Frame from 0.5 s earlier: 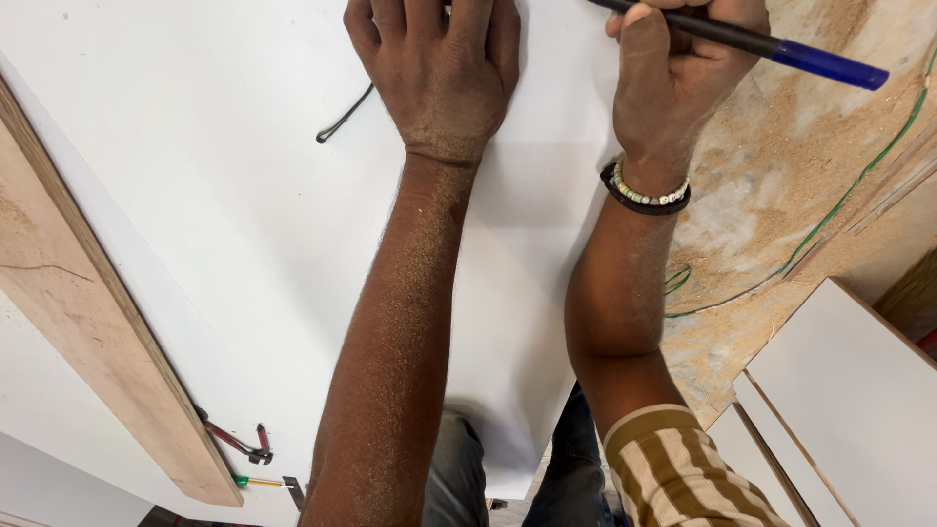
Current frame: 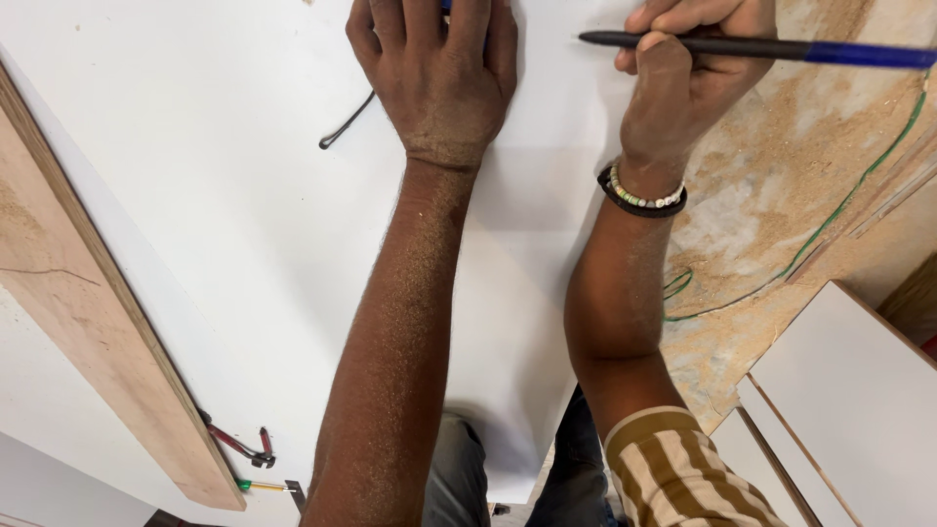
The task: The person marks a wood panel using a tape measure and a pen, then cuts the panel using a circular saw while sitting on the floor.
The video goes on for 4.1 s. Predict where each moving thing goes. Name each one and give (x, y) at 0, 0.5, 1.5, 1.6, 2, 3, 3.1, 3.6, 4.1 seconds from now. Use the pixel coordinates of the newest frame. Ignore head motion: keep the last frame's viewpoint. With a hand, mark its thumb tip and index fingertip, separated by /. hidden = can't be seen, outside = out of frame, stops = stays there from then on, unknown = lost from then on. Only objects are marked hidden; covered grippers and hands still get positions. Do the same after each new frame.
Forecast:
blue tape measure: (445, 6) (485, 27) (473, 27) (473, 25) (474, 23) (472, 20) stops
black pen with blue cap: (758, 48) (815, 76) (812, 42) (822, 41) (817, 38) (825, 27) (830, 25) (828, 25) (892, 21)
left hand: outside (547, 6)/outside (517, 10)/outside (519, 7)/outside stops
right hand: (665, 20)/(666, 16) (779, 33)/(761, 22) outside outside outside outside outside outside outside

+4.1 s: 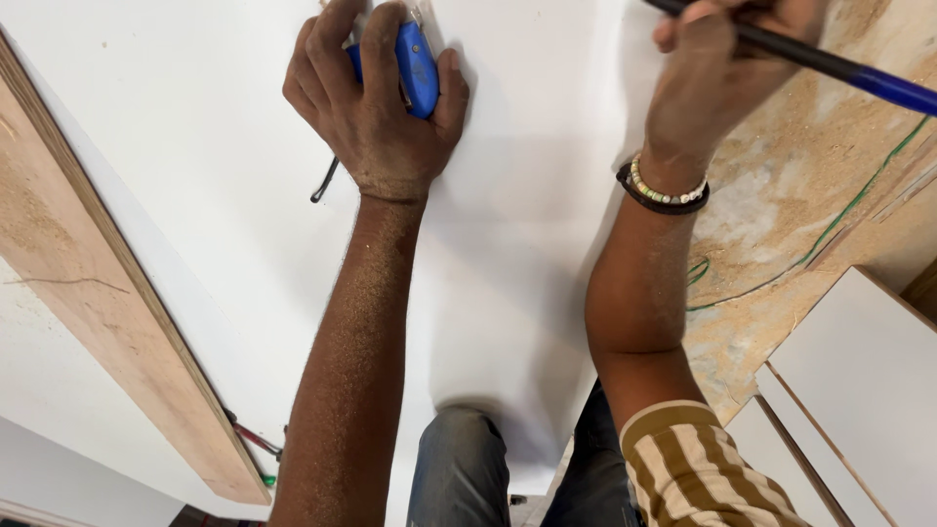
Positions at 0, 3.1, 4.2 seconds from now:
blue tape measure: (404, 67) (335, 65) (328, 61)
black pen with blue cap: (798, 53) (794, 96) (824, 160)
left hand: (445, 50)/(394, 6) (346, 23)/outside (351, 32)/(342, 2)
right hand: outside (843, 39)/(825, 16) (738, 87)/(727, 71)

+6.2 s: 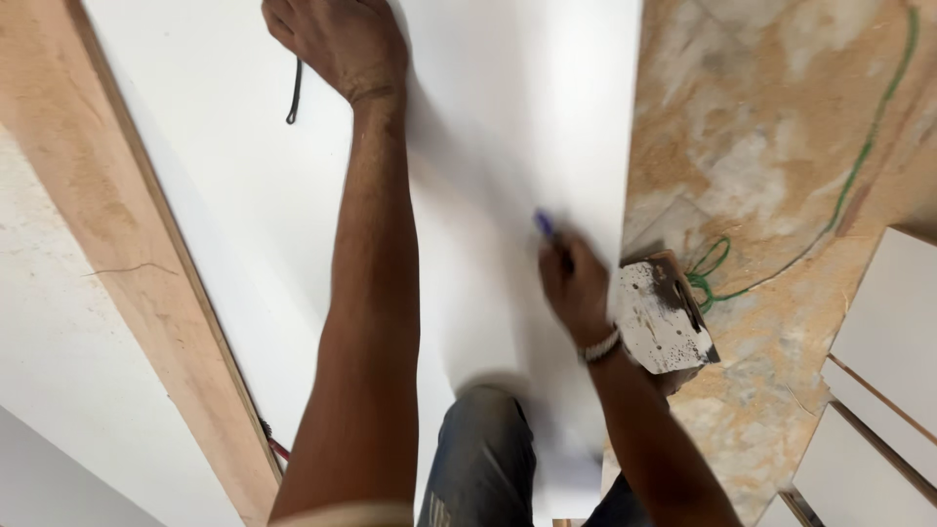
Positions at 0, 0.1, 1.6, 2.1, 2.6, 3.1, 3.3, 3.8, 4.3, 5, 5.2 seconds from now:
black pen with blue cap: (552, 239) (554, 300) hidden hidden hidden hidden hidden hidden hidden hidden hidden
long plywood plank: (124, 256) (124, 256) (124, 256) (124, 256) (124, 256) (124, 256) (124, 256) (124, 256) (124, 256) (124, 256) (294, 307)
left hand: outside outside (395, 363)/(366, 344) (474, 484)/(479, 456) outside/(481, 523) (445, 473)/(464, 471) (375, 441)/(341, 398) (477, 500)/(429, 446) outside outside outside
right hand: (548, 244)/(555, 232) (545, 311)/(548, 310) outside outside outside outside outside (462, 496)/(462, 474) (380, 497)/(377, 481) (313, 473)/(324, 463) (263, 426)/(264, 429)

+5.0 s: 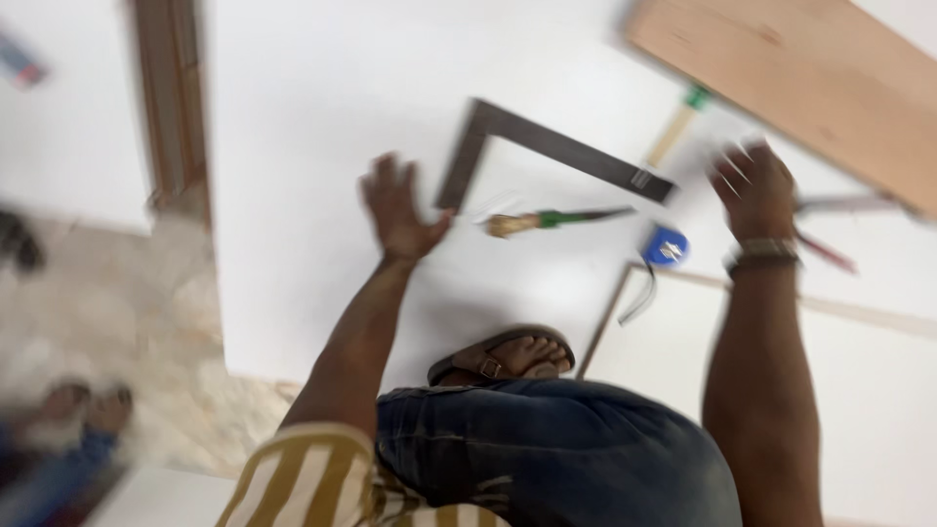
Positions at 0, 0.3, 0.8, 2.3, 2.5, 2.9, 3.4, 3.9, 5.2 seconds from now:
long plywood plank: (802, 88) outside outside outside outside (912, 294) (856, 324) (803, 319) (790, 269)
left hand: (451, 210)/(411, 160) (516, 155)/(488, 89) (585, 90)/(563, 20) outside/(925, 343) outside (884, 312)/(818, 293) (790, 416)/(799, 361) (757, 412)/(766, 356) (710, 348)/(772, 288)
right hand: (764, 143)/(749, 145) (918, 133)/(898, 107) outside outside outside (901, 427)/(921, 416) (742, 399)/(725, 366) (711, 408)/(699, 373) (644, 349)/(625, 316)

